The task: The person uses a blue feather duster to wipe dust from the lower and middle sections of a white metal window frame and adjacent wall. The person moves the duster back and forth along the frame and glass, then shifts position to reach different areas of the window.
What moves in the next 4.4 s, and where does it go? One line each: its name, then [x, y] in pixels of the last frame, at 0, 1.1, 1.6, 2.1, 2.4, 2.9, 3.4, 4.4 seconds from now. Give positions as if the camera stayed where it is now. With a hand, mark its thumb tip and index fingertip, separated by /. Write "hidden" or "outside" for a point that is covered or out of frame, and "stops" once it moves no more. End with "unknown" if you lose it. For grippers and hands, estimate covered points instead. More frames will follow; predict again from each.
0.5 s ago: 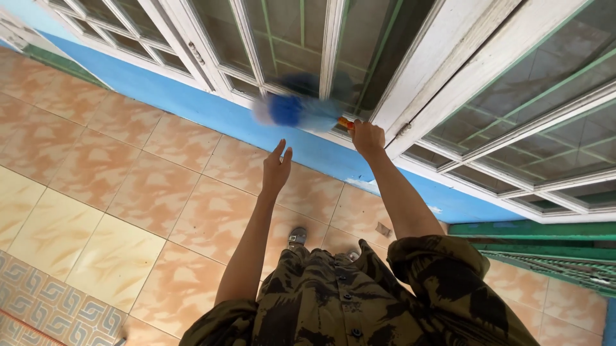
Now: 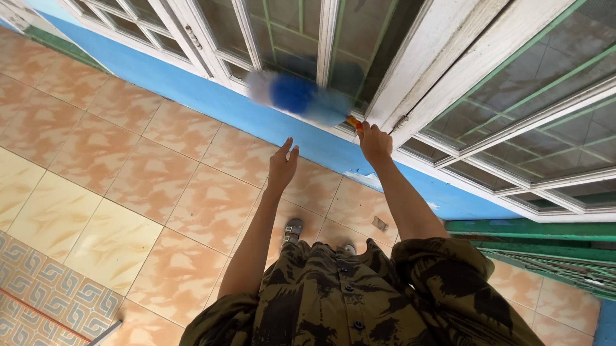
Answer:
blue feather duster: [308, 103] [355, 139] [367, 141] [358, 125] [373, 157] [373, 151] outside outside
left hand: [297, 147]/[292, 138] [328, 170]/[320, 161] [337, 187]/[330, 178] [331, 180]/[326, 170] [326, 178]/[321, 168] [327, 177]/[323, 167] [340, 168]/[333, 156] [375, 169]/[363, 150]
right hand: [358, 132]/[365, 127] [398, 163]/[404, 161] [412, 173]/[418, 168] [407, 168]/[415, 159] [408, 175]/[413, 173] [412, 171]/[417, 170] [494, 40]/[513, 20] [458, 71]/[470, 57]

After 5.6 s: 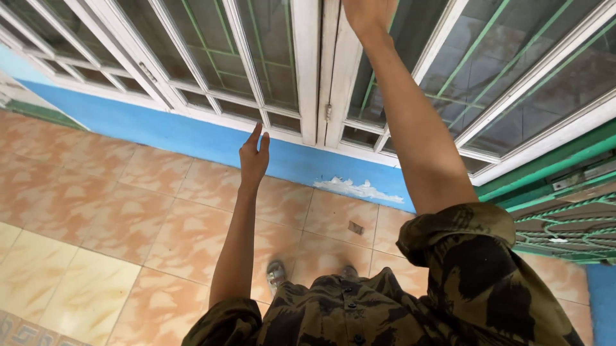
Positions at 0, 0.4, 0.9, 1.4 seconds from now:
blue feather duster: hidden [230, 16] outside [259, 87]
left hand: [265, 134]/[258, 122] [224, 124]/[221, 112] [208, 131]/[207, 119] [209, 138]/[209, 129]
right hand: [334, 21]/[345, 21] [297, 40]/[310, 43] outside/[295, 2] [304, 93]/[309, 89]

